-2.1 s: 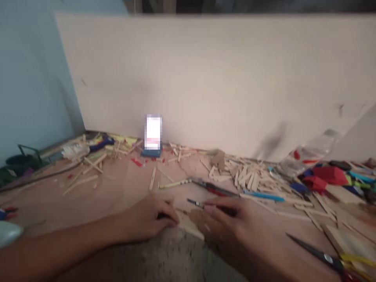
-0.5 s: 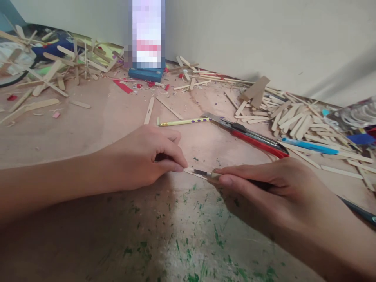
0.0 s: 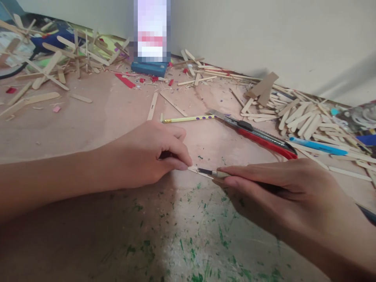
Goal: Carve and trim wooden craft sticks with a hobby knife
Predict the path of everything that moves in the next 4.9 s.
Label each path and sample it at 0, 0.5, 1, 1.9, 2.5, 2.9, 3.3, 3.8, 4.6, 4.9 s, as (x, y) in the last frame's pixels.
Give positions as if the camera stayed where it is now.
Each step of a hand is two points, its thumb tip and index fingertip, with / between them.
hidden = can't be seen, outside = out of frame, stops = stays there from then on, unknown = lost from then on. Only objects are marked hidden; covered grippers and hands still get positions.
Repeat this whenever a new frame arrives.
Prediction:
hobby knife with dark handle: (244, 179) (242, 180) (241, 182) (239, 180) (241, 179) (239, 180) (240, 179) (240, 179) (238, 180) (239, 188)
right hand: (222, 182)/(213, 185) (221, 183)/(206, 172) (223, 183)/(208, 172) (217, 181)/(206, 169) (221, 182)/(206, 170) (222, 182)/(209, 169) (218, 178)/(208, 174) (220, 180)/(208, 175) (218, 183)/(205, 172) (219, 193)/(201, 182)

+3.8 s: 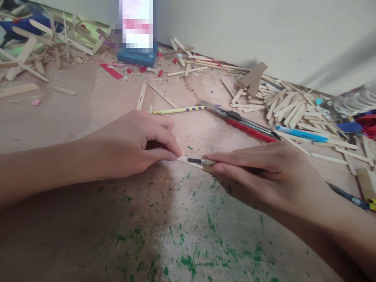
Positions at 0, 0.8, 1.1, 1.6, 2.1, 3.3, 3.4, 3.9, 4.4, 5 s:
hobby knife with dark handle: (228, 166) (226, 167) (226, 175) (228, 167) (230, 163) (239, 157) (239, 158) (237, 161) (233, 157) (229, 158)
wooden craft stick: (191, 162) (191, 162) (191, 163) (191, 163) (192, 163) (171, 155) (171, 156) (190, 150) stops
left hand: (172, 148)/(180, 161) (170, 148)/(178, 162) (172, 148)/(179, 161) (172, 149)/(179, 162) (173, 148)/(180, 161) (170, 142)/(179, 155) (173, 140)/(175, 153) (173, 136)/(171, 153) (169, 142)/(172, 156) (166, 142)/(171, 156)
right hand: (209, 168)/(198, 164) (207, 171)/(195, 161) (208, 180)/(192, 172) (208, 169)/(193, 162) (211, 160)/(201, 156) (220, 153)/(209, 151) (219, 155)/(208, 154) (218, 157)/(208, 163) (211, 154)/(204, 160) (208, 155)/(203, 165)

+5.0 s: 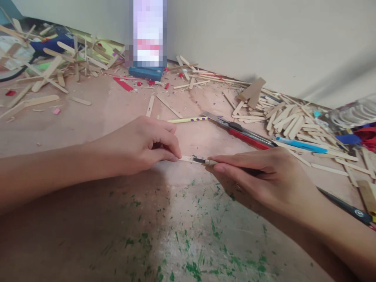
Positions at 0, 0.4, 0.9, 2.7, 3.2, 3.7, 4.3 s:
hobby knife with dark handle: (230, 167) (229, 168) (226, 167) (237, 162) (235, 176) (234, 171) (230, 178)
wooden craft stick: (193, 160) (191, 160) (193, 155) (191, 160) (191, 160) (188, 176) (189, 178)
right hand: (211, 164)/(206, 173) (212, 166)/(203, 166) (211, 162)/(210, 178) (222, 154)/(211, 163) (215, 170)/(207, 175) (218, 166)/(208, 168) (214, 174)/(205, 174)

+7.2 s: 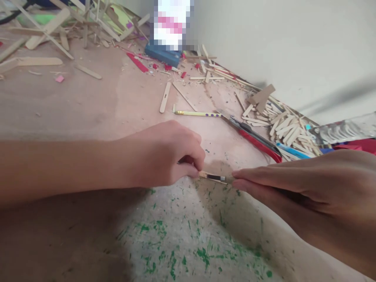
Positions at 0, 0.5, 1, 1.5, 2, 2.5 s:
hobby knife with dark handle: hidden hidden hidden (247, 181) (234, 174) (234, 177)

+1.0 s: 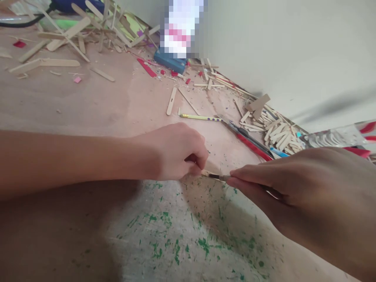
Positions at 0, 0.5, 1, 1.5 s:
hobby knife with dark handle: hidden (244, 180) (232, 173) (232, 176)

